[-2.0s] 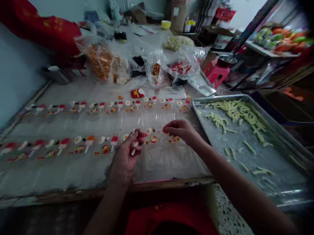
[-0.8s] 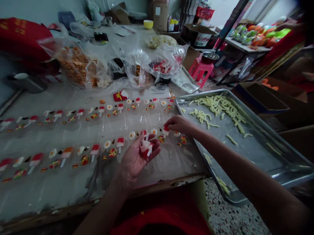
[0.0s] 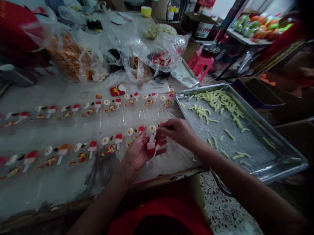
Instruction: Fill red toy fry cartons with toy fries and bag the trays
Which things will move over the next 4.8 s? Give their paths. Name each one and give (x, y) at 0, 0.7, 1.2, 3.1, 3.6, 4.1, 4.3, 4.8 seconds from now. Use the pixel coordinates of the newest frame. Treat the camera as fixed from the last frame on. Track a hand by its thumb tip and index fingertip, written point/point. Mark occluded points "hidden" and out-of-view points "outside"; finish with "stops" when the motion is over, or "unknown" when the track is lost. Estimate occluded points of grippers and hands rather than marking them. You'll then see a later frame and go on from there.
red and white toy popsicle: (156, 134) (186, 128) (183, 126) stops
handful of toy popsicles: (151, 144) (172, 144) hidden hidden hidden hidden hidden hidden
left hand: (148, 128)/(160, 132) (181, 131)/(183, 133) (185, 146)/(186, 146) (171, 39)/(170, 41) (178, 37)/(180, 38) (162, 31)/(167, 40) (147, 33)/(143, 30) (78, 65)/(73, 67)
right hand: (156, 129)/(158, 133) (186, 134)/(186, 139) (188, 136)/(186, 137) unknown

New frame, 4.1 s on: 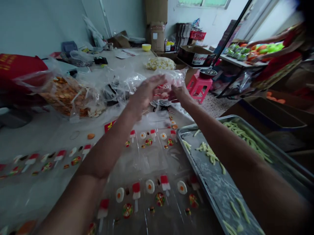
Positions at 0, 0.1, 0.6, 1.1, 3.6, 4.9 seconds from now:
red toy fry carton: (109, 127) (109, 127) (109, 127) (109, 127) (109, 127) (109, 120)
left hand: (159, 75)/(164, 81) (140, 81)/(137, 75) (61, 116)/(59, 116) (78, 132)/(78, 127) (59, 177)/(65, 171) (114, 130)/(113, 114)

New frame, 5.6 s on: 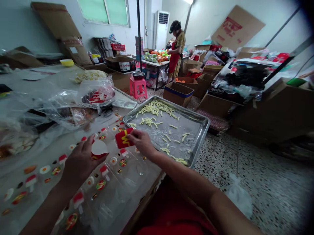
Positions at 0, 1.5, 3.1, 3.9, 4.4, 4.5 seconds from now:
red toy fry carton: (125, 138) (143, 125) (136, 112) (152, 118) (161, 127) (159, 125)
red toy fry carton: (99, 149) (89, 158) stops
left hand: (107, 151)/(97, 135) (142, 134)/(138, 122) (140, 118)/(132, 109) (155, 126)/(150, 117) (163, 134)/(162, 123) (163, 133)/(160, 120)
right hand: (124, 139)/(129, 144) (151, 123)/(150, 122) (153, 114)/(160, 112) (160, 116)/(160, 114) (160, 129)/(161, 133) (159, 128)/(159, 131)

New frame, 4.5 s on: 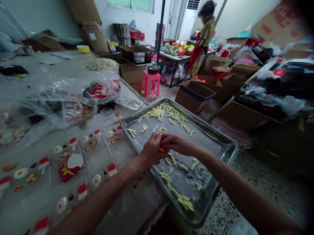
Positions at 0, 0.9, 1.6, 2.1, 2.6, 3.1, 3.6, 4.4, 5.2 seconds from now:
red toy fry carton: (163, 144) (146, 136) (147, 133) (141, 139) (109, 142) (123, 151) (124, 151) (121, 149) (121, 149)
red toy fry carton: (71, 167) (71, 167) (71, 167) (71, 167) (71, 167) (78, 162) (75, 156) (120, 133) (159, 131)
pinch of yellow toy fries: (158, 130) (147, 136) hidden hidden hidden hidden hidden hidden hidden
pinch of yellow toy fries: hidden (162, 122) (157, 128) hidden hidden hidden hidden hidden (120, 144)
left hand: (166, 152)/(166, 134) (152, 146)/(144, 125) (150, 141)/(147, 127) (147, 147)/(140, 130) (122, 149)/(103, 130) (77, 173)/(74, 156) (72, 160)/(73, 147) (127, 138)/(119, 124) (162, 138)/(155, 123)
right hand: (162, 148)/(161, 153) (166, 124)/(166, 123) (161, 129)/(161, 128) (139, 141)/(138, 142) (104, 147)/(109, 140) (122, 149)/(122, 149) (123, 151)/(124, 151) (161, 122)/(158, 120) (163, 122)/(163, 122)

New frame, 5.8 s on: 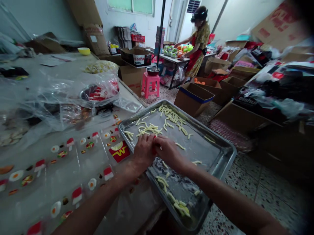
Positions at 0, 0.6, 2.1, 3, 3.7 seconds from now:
red toy fry carton: (155, 142) (151, 151) (149, 153) (134, 150) (131, 148)
pinch of yellow toy fries: (153, 137) (148, 149) (145, 155) (127, 150) hidden
left hand: (153, 147)/(155, 137) (153, 157)/(153, 138) (156, 163)/(147, 141) (141, 159)/(131, 137) (134, 154)/(126, 137)
right hand: (155, 146)/(153, 148) (158, 129)/(152, 125) (151, 130)/(147, 126) (145, 123)/(143, 121) (132, 149)/(128, 150)

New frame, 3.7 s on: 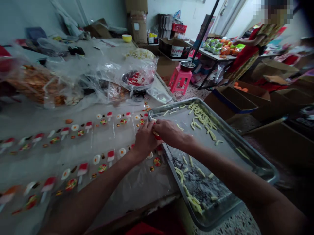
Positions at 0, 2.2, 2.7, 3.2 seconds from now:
red toy fry carton: (156, 134) (148, 136) (148, 136) hidden
left hand: (159, 140)/(156, 123) (102, 137)/(105, 133) outside outside

